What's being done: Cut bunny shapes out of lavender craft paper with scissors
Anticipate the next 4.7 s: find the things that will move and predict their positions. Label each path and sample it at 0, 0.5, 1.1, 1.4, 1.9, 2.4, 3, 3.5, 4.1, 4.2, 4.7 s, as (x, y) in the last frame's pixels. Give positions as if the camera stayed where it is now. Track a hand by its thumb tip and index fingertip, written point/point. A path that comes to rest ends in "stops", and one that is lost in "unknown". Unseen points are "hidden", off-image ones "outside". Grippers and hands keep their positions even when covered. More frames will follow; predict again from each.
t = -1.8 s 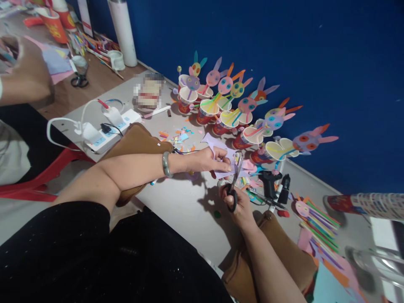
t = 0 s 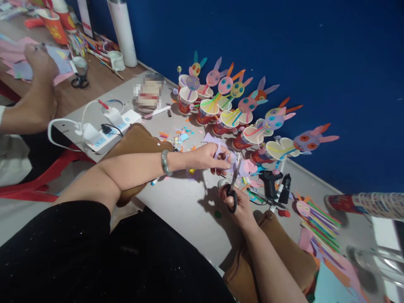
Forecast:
left hand: (235, 170)/(228, 165) (233, 168)/(228, 165) (233, 167)/(224, 163) (232, 165)/(230, 159) (230, 162)/(238, 153) (231, 159)/(241, 150) (231, 168)/(237, 158) (231, 169)/(228, 166) (229, 172)/(220, 171) stops

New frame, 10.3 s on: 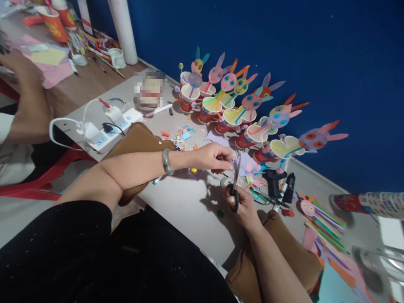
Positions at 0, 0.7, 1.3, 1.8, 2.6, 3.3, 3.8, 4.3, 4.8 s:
right hand: (226, 196)/(229, 200) (227, 196)/(229, 200) (226, 196)/(228, 199) (226, 197)/(228, 200) (226, 195)/(228, 199) (226, 193)/(227, 199) (226, 193)/(227, 201) (226, 194)/(226, 201) (244, 196)/(229, 205)

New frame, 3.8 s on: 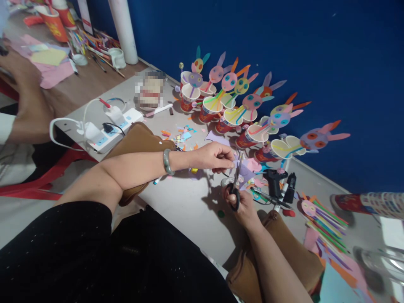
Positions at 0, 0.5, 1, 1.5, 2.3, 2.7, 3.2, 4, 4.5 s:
right hand: (227, 194)/(227, 201) (227, 194)/(227, 201) (245, 196)/(230, 206) (240, 198)/(227, 204) (226, 199)/(223, 198) (229, 195)/(223, 199) (230, 196)/(224, 200) stops

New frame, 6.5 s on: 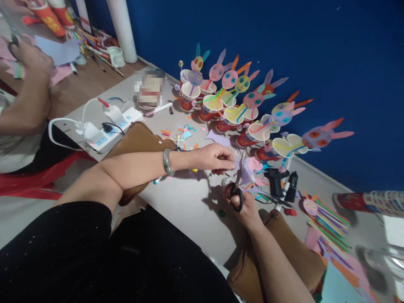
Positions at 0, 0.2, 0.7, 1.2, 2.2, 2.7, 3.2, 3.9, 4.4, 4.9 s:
black-handled scissors: (237, 183) (237, 184) (237, 184) (236, 183) (235, 184) (233, 185) (238, 184) (243, 186) (253, 186) (254, 185)
lavender craft paper piece: (241, 168) (240, 169) (240, 167) (239, 166) (238, 166) (238, 169) (234, 161) (233, 175) (232, 180) (228, 183)
left hand: (235, 167)/(228, 169) (233, 167)/(227, 169) (234, 165)/(227, 168) (233, 166)/(227, 167) (233, 163)/(226, 165) (230, 168)/(225, 168) (229, 166)/(226, 168) (229, 179)/(225, 179) (226, 185)/(222, 183) (216, 185)/(213, 185)
right hand: (231, 194)/(230, 202) (230, 194)/(229, 201) (227, 195)/(230, 202) (228, 196)/(230, 201) (228, 196)/(230, 202) (225, 199)/(229, 204) (227, 195)/(232, 203) (221, 195)/(227, 197) (229, 189)/(234, 194) (229, 191)/(234, 193)

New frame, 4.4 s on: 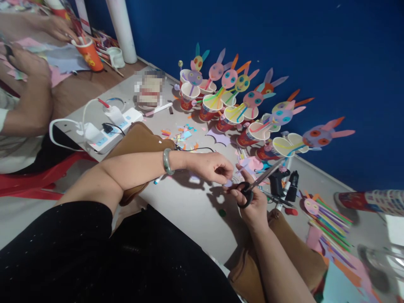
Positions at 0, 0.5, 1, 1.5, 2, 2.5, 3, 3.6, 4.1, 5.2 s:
black-handled scissors: (254, 185) (255, 185) (244, 185) (240, 185) (238, 187) (240, 185) (247, 184) (238, 184) stops
lavender craft paper piece: (232, 179) (228, 183) (227, 184) (223, 187) (221, 187) (220, 187) (223, 183) (218, 189) stops
left hand: (226, 184)/(222, 183) (216, 185)/(213, 185) (222, 190)/(237, 180) (220, 182)/(225, 187) (219, 184)/(225, 189) (220, 180)/(222, 184) (223, 178)/(222, 180) (217, 180)/(220, 184) (213, 181)/(215, 185) (214, 182)/(212, 185)
right hand: (229, 189)/(235, 194) (229, 190)/(235, 192) (225, 193)/(230, 197) (221, 198)/(227, 198) (221, 198)/(224, 199) (222, 198)/(228, 200) (227, 192)/(233, 197) (220, 196)/(231, 200) stops

